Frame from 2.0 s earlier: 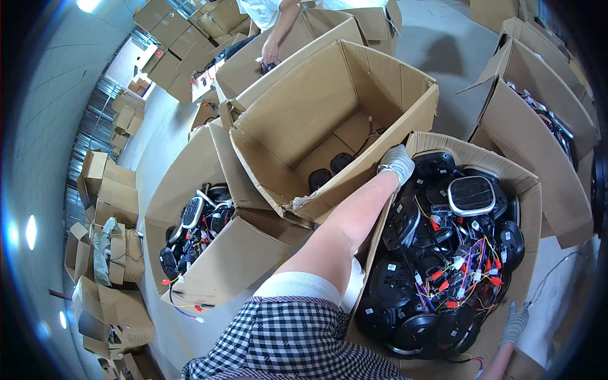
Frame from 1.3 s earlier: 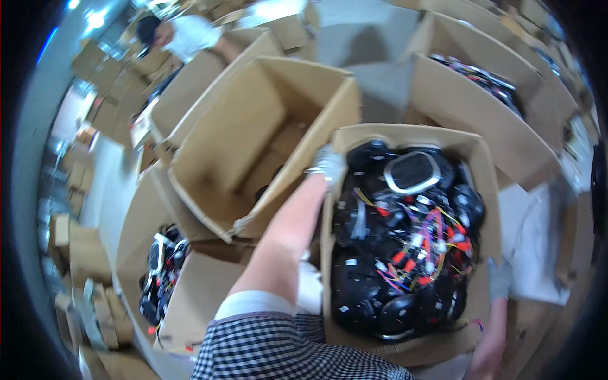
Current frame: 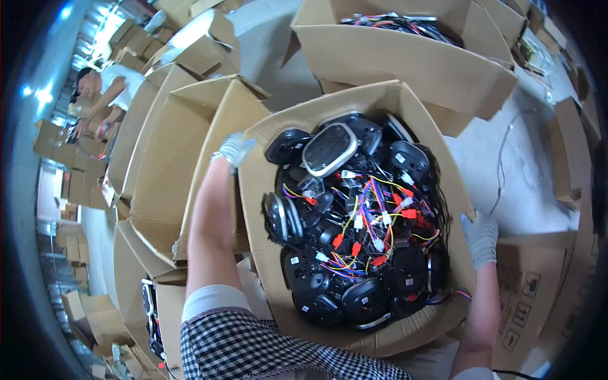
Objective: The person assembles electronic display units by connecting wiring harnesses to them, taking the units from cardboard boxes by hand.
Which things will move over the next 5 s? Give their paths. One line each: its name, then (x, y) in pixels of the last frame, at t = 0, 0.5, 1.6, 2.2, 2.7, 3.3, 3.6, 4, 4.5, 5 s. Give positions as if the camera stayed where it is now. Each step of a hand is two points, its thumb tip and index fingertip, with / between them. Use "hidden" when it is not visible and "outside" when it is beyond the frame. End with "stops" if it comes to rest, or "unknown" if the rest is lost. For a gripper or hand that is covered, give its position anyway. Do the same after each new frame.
cardboard box full of display units: (356, 220) (358, 219) (408, 255) (372, 191) (392, 173) (392, 180) stops
test cable with white connector: hidden hidden hidden hidden hidden (472, 282) (504, 300) (479, 283) (517, 217) (534, 261)
red plastic stool: hidden hidden hidden hidden (367, 327) (356, 318) (352, 315) (329, 314) (328, 299) hidden
left hand: (253, 144)/(243, 136) (251, 146)/(241, 142) (313, 171)/(310, 152) (210, 177)/(202, 162) (297, 50)/(284, 46) (334, 301)/(338, 294) (345, 310)/(345, 303) (359, 310)/(356, 307) (345, 308)/(345, 305) (361, 279)/(361, 271)
right hand: (463, 216)/(476, 216) (449, 209)/(456, 213) (444, 315)/(451, 317) (455, 256)/(471, 253) (464, 244)/(474, 249) (487, 283)/(494, 272) (493, 308)/(518, 300) (475, 286)/(498, 273) (516, 227)/(526, 210) (534, 263)/(539, 255)

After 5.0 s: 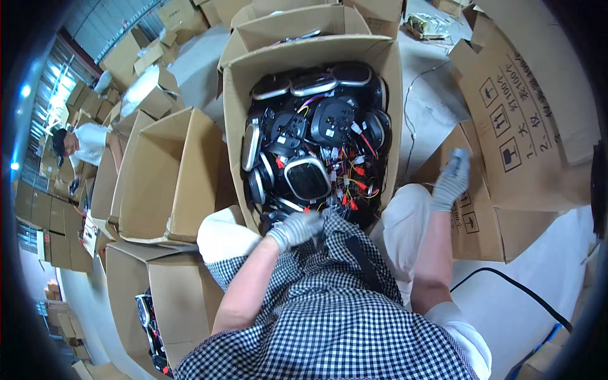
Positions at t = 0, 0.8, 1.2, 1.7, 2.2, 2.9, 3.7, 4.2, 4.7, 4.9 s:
test cable with white connector: (457, 155) (400, 192) (341, 214) (328, 220) (322, 227) (372, 247) (370, 231) (348, 231) (342, 235) (335, 232)
silver-rimmed display unit with wires: (251, 144) (250, 148) (252, 155) (249, 155) (245, 156) (269, 178) (308, 214) (314, 216) (149, 202) (152, 194)
left hand: (316, 226)/(316, 223) (307, 159)/(305, 155) (298, 202)/(294, 194) (319, 222)/(325, 209) (317, 241)/(321, 227) (360, 252)/(370, 238) (291, 215)/(278, 199) (307, 225)/(298, 213) (137, 220)/(142, 206) (182, 215)/(173, 218)
right hand: (455, 154)/(460, 150) (407, 196)/(407, 180) (344, 218)/(342, 202) (332, 218)/(331, 205) (328, 232)/(322, 223) (373, 249)/(370, 264) (374, 234)/(363, 239) (354, 235)/(349, 248) (348, 235)/(345, 245) (339, 235)/(337, 242)

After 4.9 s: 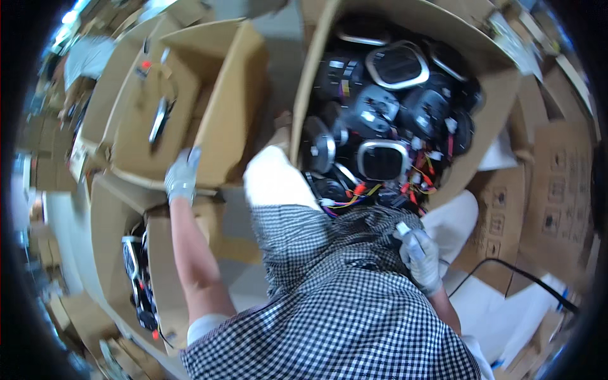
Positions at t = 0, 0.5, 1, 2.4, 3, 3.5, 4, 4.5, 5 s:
nearly empty cardboard box: (185, 104) (198, 116) stops
test cable with white connector: (403, 229) (424, 173) (437, 134) (357, 237) (360, 242) (375, 234) (450, 126) (365, 109) (358, 134)
silver-rimmed display unit with wires: (161, 119) hidden hidden hidden hidden (213, 157) stops
silver-rimmed display unit with wires: (372, 109) (372, 109) (410, 136) (354, 179) (356, 177) (346, 195) (340, 191) (350, 179) (350, 178)
silver-rimmed display unit with wires: hidden hidden hidden (372, 130) (372, 130) (369, 131) (366, 132) (364, 132) (369, 117)
left hand: (199, 152)/(184, 152) (224, 189)/(214, 182) (339, 192)/(332, 170) (339, 227)/(339, 224) (345, 232)/(345, 233) (362, 240)/(357, 231) (351, 220)/(350, 219) (347, 227)/(344, 221) (348, 225)/(347, 218)
right hand: (410, 237)/(398, 238) (428, 177)/(413, 178) (455, 137)/(441, 131) (358, 236)/(359, 238) (357, 242)/(357, 241) (370, 235)/(372, 232) (448, 125)/(441, 116) (349, 113)/(357, 116) (349, 137)/(354, 135)

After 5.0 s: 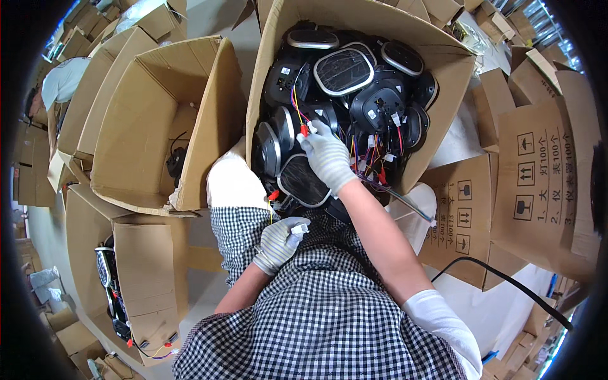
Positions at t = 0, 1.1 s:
test cable with white connector: (313, 138) (348, 212)
left hand: (305, 226)/(305, 220) (323, 220)/(322, 203)
right hand: (305, 140)/(310, 139) (355, 216)/(344, 224)

